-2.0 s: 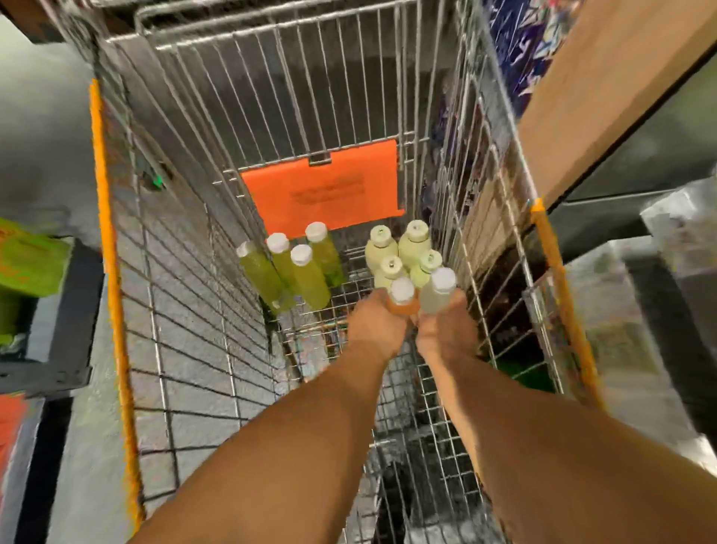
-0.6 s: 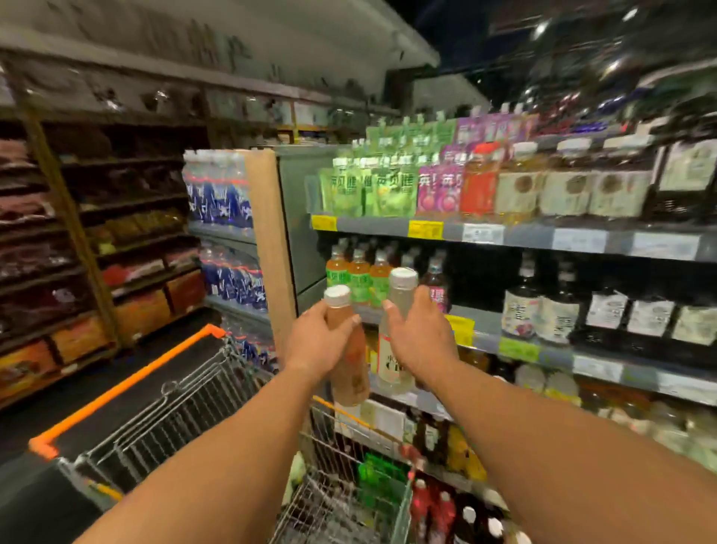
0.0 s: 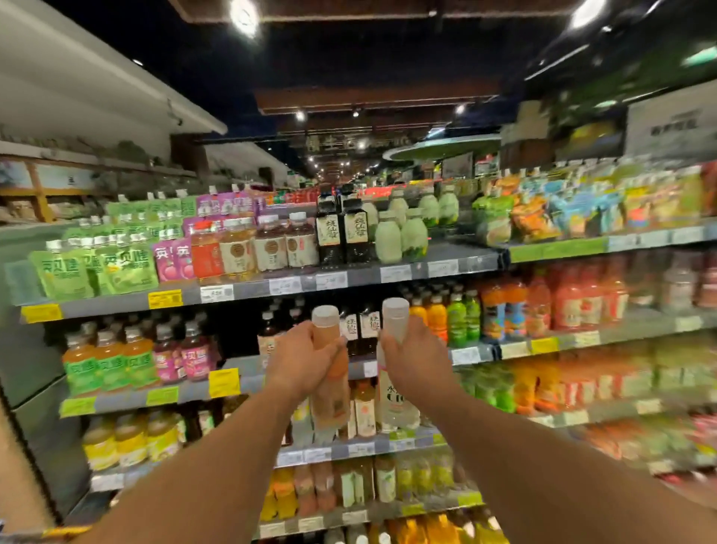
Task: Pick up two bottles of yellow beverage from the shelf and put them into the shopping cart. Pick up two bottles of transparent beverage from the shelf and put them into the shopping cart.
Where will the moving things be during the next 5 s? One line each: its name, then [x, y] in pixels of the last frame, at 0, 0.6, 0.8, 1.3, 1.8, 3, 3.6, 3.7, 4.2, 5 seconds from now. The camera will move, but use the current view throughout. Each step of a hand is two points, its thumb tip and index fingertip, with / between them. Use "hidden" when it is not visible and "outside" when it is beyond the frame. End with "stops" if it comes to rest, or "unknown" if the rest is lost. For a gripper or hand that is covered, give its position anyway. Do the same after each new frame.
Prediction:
peach-orange drink bottle: [329, 370] [563, 370] [617, 363] outside outside [665, 280] [671, 277] [673, 276] [685, 274] hidden
cloudy clear drink bottle: [397, 366] [639, 374] [710, 374] outside outside [677, 277] [681, 275] [685, 274] [706, 273] hidden
left hand: [343, 336]/[330, 336] [568, 341]/[549, 348] [630, 337]/[604, 339] outside outside/[716, 282] [654, 272]/[640, 282] [655, 274]/[646, 275] [658, 275]/[644, 274] [649, 304]/[632, 306] outside
right hand: [386, 329]/[401, 329] [618, 336]/[634, 340] [692, 337]/[712, 339] outside outside [661, 269]/[666, 273] [664, 274]/[672, 274] [671, 273]/[677, 270] [674, 288]/[671, 292] [543, 504]/[528, 497]

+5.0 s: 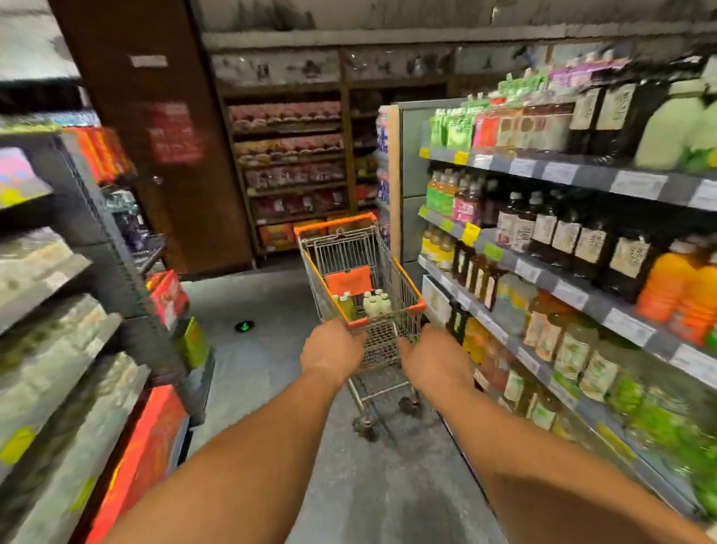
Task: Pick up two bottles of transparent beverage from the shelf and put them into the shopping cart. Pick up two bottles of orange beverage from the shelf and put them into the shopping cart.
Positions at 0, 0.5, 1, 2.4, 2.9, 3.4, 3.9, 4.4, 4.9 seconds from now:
squat cream milk-tea bottle: [373, 306] [373, 306] [373, 306] [372, 301] [364, 301] [355, 251] [371, 178] [457, 140] [586, 112]
squat pale green milk-tea bottle: [385, 304] [385, 304] [385, 304] [382, 301] [374, 300] [367, 253] [389, 183] [484, 144] [631, 113]
left hand: [366, 329]/[353, 337] [369, 274]/[361, 278] [354, 258]/[346, 262] [378, 302]/[373, 304] [368, 304]/[360, 303] [361, 256]/[354, 255] [379, 185]/[377, 185] [469, 146]/[472, 145] [596, 124]/[611, 108]
right hand: [403, 335]/[420, 345] [395, 266]/[406, 272] [370, 253]/[380, 256] [380, 307]/[382, 309] [370, 305]/[378, 299] [362, 255]/[372, 252] [382, 186]/[397, 182] [471, 143]/[508, 132] [606, 117]/[676, 97]

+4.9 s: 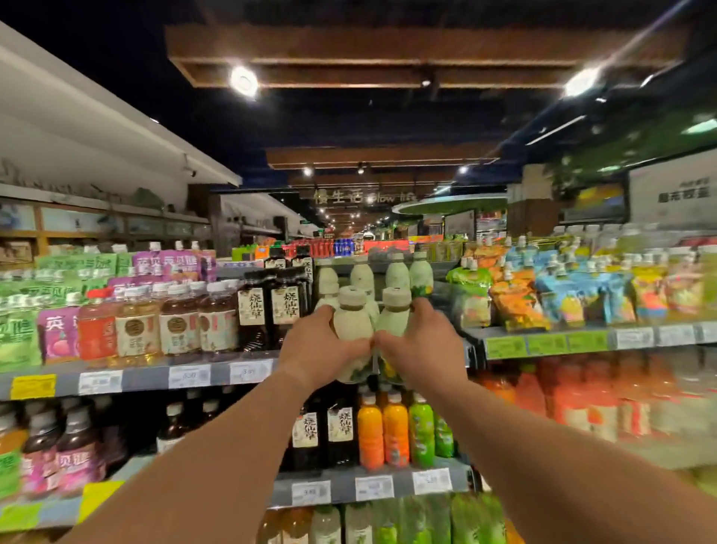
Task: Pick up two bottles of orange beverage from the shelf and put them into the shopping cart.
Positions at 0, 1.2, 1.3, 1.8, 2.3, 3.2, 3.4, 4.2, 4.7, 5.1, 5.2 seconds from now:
squat cream milk-tea bottle: [353, 331] [406, 301] stops
squat pale green milk-tea bottle: [394, 330] [434, 299] [433, 298] [436, 298] [438, 305] stops
left hand: [373, 343]/[349, 321] [420, 305]/[398, 292] [419, 305]/[398, 292] [425, 306]/[392, 289] [372, 317]/[350, 305] outside outside outside outside outside outside
right hand: [374, 335]/[401, 312] [426, 302]/[444, 292] [425, 302]/[442, 293] [426, 304]/[451, 291] [388, 310]/[418, 298] outside outside outside outside unknown

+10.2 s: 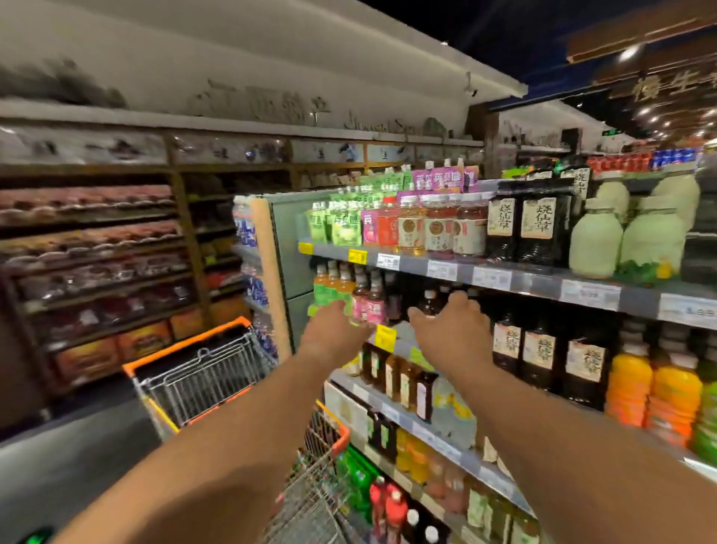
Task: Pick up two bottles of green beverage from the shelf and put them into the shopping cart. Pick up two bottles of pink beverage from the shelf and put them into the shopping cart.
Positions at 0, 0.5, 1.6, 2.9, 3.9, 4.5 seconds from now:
tall yellow-green juice bottle: hidden hidden [200, 426] [198, 479] [218, 343] [324, 288]
tall yellow-green juice bottle: hidden hidden [220, 418] [230, 464] [247, 335] [360, 292]
left hand: [374, 323]/[348, 309] [266, 396]/[228, 400] [222, 427]/[214, 435] [213, 472]/[207, 482] [227, 339]/[217, 337] [338, 281]/[327, 278]
right hand: [414, 306]/[453, 300] [295, 387]/[322, 369] [229, 423]/[244, 416] [227, 468]/[235, 460] [235, 334]/[251, 331] [344, 282]/[372, 286]

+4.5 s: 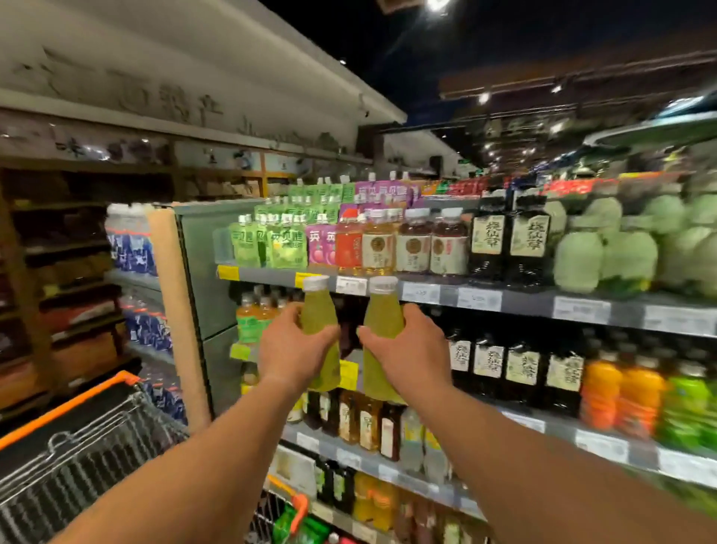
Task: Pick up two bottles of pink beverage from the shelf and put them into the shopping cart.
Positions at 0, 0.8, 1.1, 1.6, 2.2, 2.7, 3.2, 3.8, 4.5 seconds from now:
tall yellow-green juice bottle: [320, 334] outside hidden hidden outside outside outside outside hidden
tall yellow-green juice bottle: [384, 339] hidden hidden hidden hidden outside outside outside hidden
left hand: [338, 324]/[319, 320] outside unknown

